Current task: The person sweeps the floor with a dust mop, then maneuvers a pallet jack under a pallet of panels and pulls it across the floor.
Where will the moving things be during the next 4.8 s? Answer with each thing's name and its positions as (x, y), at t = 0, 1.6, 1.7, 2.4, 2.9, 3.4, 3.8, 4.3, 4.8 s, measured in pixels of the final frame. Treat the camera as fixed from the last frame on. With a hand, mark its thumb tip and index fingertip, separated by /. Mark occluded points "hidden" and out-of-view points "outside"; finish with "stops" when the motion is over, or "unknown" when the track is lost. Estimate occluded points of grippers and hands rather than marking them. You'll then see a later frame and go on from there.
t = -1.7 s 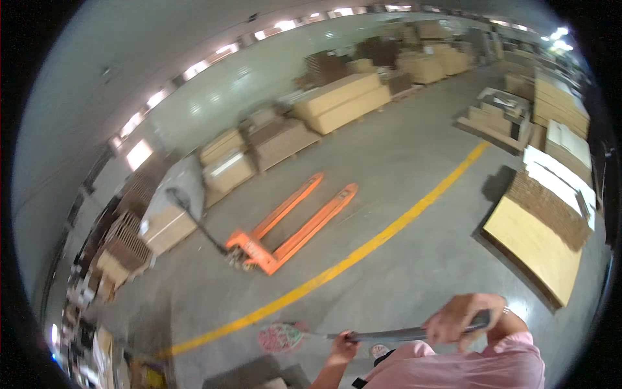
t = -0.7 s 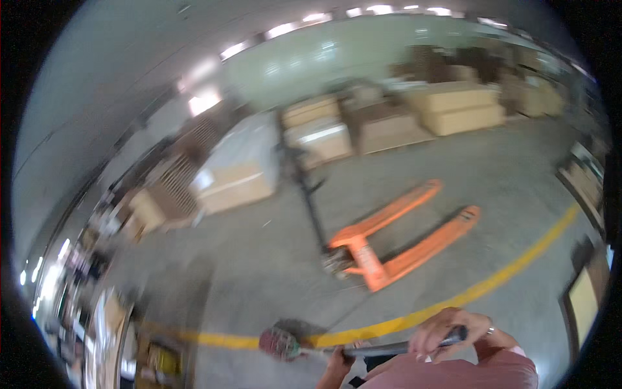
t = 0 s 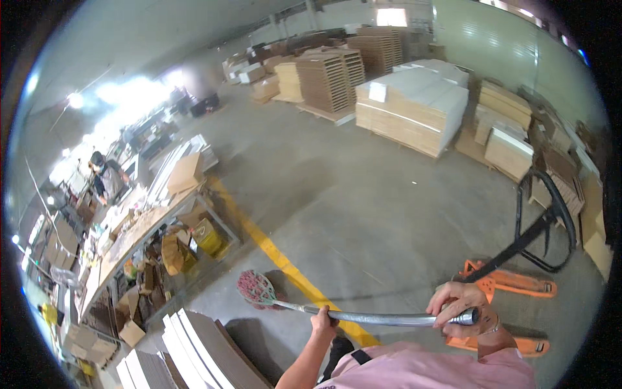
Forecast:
dust mop with metal handle: (342, 316) (191, 276) (191, 276) (179, 262) (218, 256) (201, 265) (188, 271) (172, 278) (172, 278)
left hand: (327, 304)/(328, 309) (187, 252)/(188, 253) (184, 253)/(184, 254) (221, 307)/(223, 311) (247, 292)/(251, 292) (251, 287)/(257, 289) (239, 279)/(242, 280) (198, 261)/(201, 265) (114, 182)/(112, 183)
right hand: (442, 332)/(438, 324) (205, 216)/(201, 216) (200, 219)/(196, 219) (197, 223)/(193, 221) (211, 238)/(214, 238) (219, 237)/(220, 235) (220, 237)/(220, 235) (212, 239)/(212, 241) (196, 243)/(196, 244)

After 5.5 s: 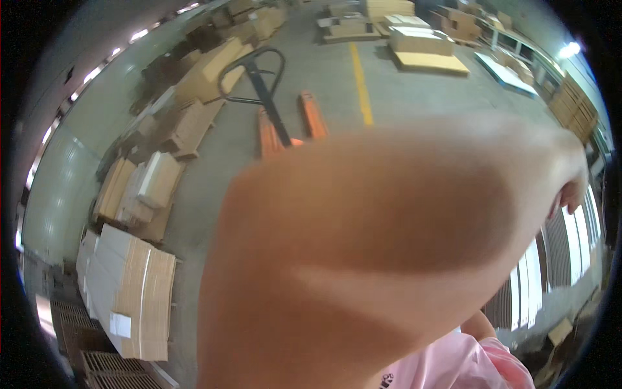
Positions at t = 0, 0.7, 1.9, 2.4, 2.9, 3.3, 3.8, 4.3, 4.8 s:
orange pallet jack: (284, 131) (284, 131) (284, 131) (284, 131) (203, 170) (156, 188) (137, 223) (115, 273) (97, 326)
left hand: (496, 221)/(483, 221) (275, 328)/(269, 328) (230, 275)/(228, 276) (183, 229)/(184, 231) (158, 210)/(161, 209) (148, 224)/(148, 211) (148, 279)/(147, 266) (135, 309)/(134, 308) (112, 334)/(111, 334)
right hand: (432, 288)/(432, 287) (339, 127)/(337, 123) unknown

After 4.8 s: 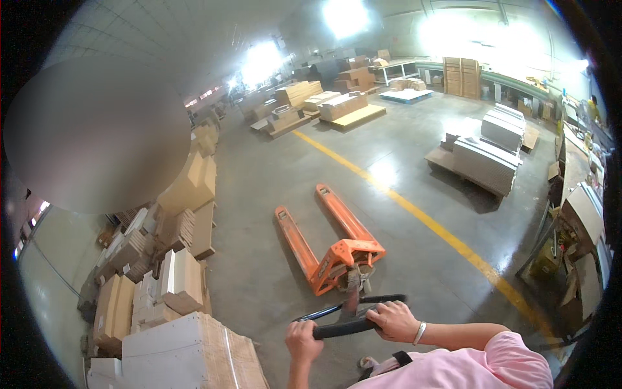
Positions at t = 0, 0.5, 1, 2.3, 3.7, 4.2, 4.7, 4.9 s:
orange pallet jack: (340, 255) (359, 283) (352, 311) (365, 297) (300, 285) (275, 269) (260, 254) (251, 250)
left hand: (316, 331)/(315, 330) (331, 375)/(330, 374) (327, 366)/(322, 364) (388, 300)/(366, 289) (194, 250)/(190, 244) (177, 226)/(173, 222) (179, 205)/(175, 202) (176, 202)/(172, 198)
right hand: (379, 326)/(371, 315) (408, 361)/(403, 353) (408, 346)/(407, 334) (373, 239)/(374, 229) (226, 221)/(223, 216) (203, 205)/(202, 201) (199, 187)/(197, 183) (195, 186)/(193, 181)

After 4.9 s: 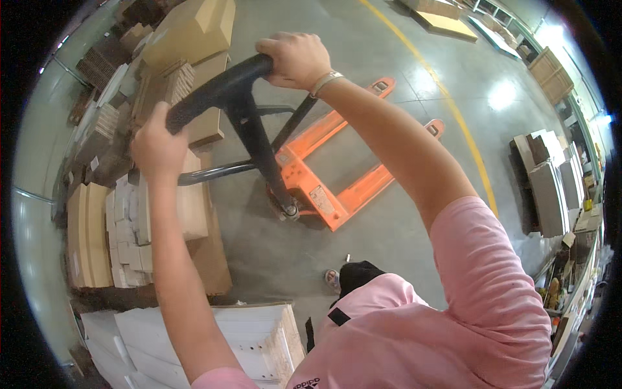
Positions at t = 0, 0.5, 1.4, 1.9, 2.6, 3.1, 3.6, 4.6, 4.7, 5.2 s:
orange pallet jack: (311, 190) (259, 108) (207, 49) (216, 28) (231, 12) outside outside outside outside outside
left hand: (184, 121)/(171, 107) (159, 78)/(153, 68) (175, 22)/(173, 19) (191, 9)/(191, 6) outside outside outside outside outside outside
right hand: (268, 69)/(264, 52) (218, 41)/(215, 32) (209, 8)/(210, 4) outside outside outside outside outside outside outside

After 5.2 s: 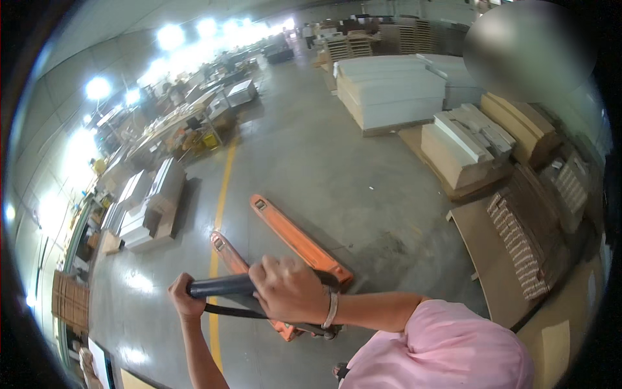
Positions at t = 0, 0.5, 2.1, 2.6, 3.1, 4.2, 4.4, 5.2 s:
orange pallet jack: (301, 297) (256, 296) (261, 161) (260, 135) (252, 133) (208, 141) (206, 136) (194, 129)
left hand: (197, 283)/(191, 286) (211, 217)/(206, 216) (264, 123)/(260, 119) (256, 119)/(251, 117) (226, 126)/(224, 123) (190, 124)/(188, 124) (188, 123)/(186, 122) (176, 123)/(174, 121)
right hand: (261, 289)/(263, 270) (250, 237)/(256, 224) (294, 100)/(293, 95) (267, 101)/(269, 96) (247, 107)/(247, 102) (213, 108)/(213, 104) (210, 108)/(209, 104) (193, 107)/(193, 105)

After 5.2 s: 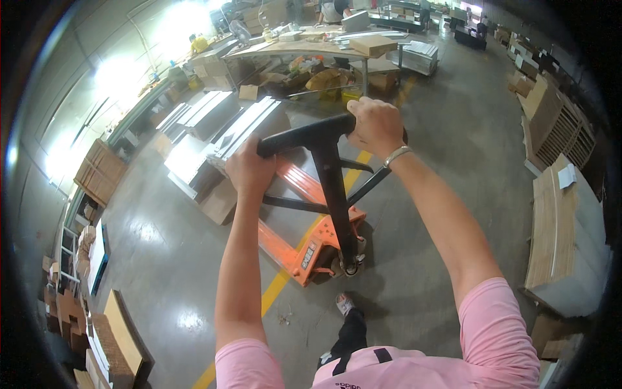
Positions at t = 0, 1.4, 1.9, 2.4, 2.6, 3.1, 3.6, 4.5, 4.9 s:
orange pallet jack: (319, 241) (288, 95) (289, 92) (299, 91) (300, 95) (315, 98) (311, 107) (304, 111) (295, 115)
left hand: (268, 151)/(261, 140) (240, 79)/(238, 78) (248, 80)/(246, 79) (287, 103)/(285, 96) (304, 115)/(301, 107) (365, 154)/(349, 159) (400, 178)/(390, 181) (393, 177)/(386, 178) (386, 176)/(380, 176)
right hand: (356, 124)/(358, 115) (277, 59)/(275, 56) (283, 59)/(282, 58) (322, 81)/(322, 72) (339, 90)/(338, 83) (379, 129)/(377, 123) (406, 156)/(402, 155) (403, 155)/(399, 154) (397, 156)/(392, 156)

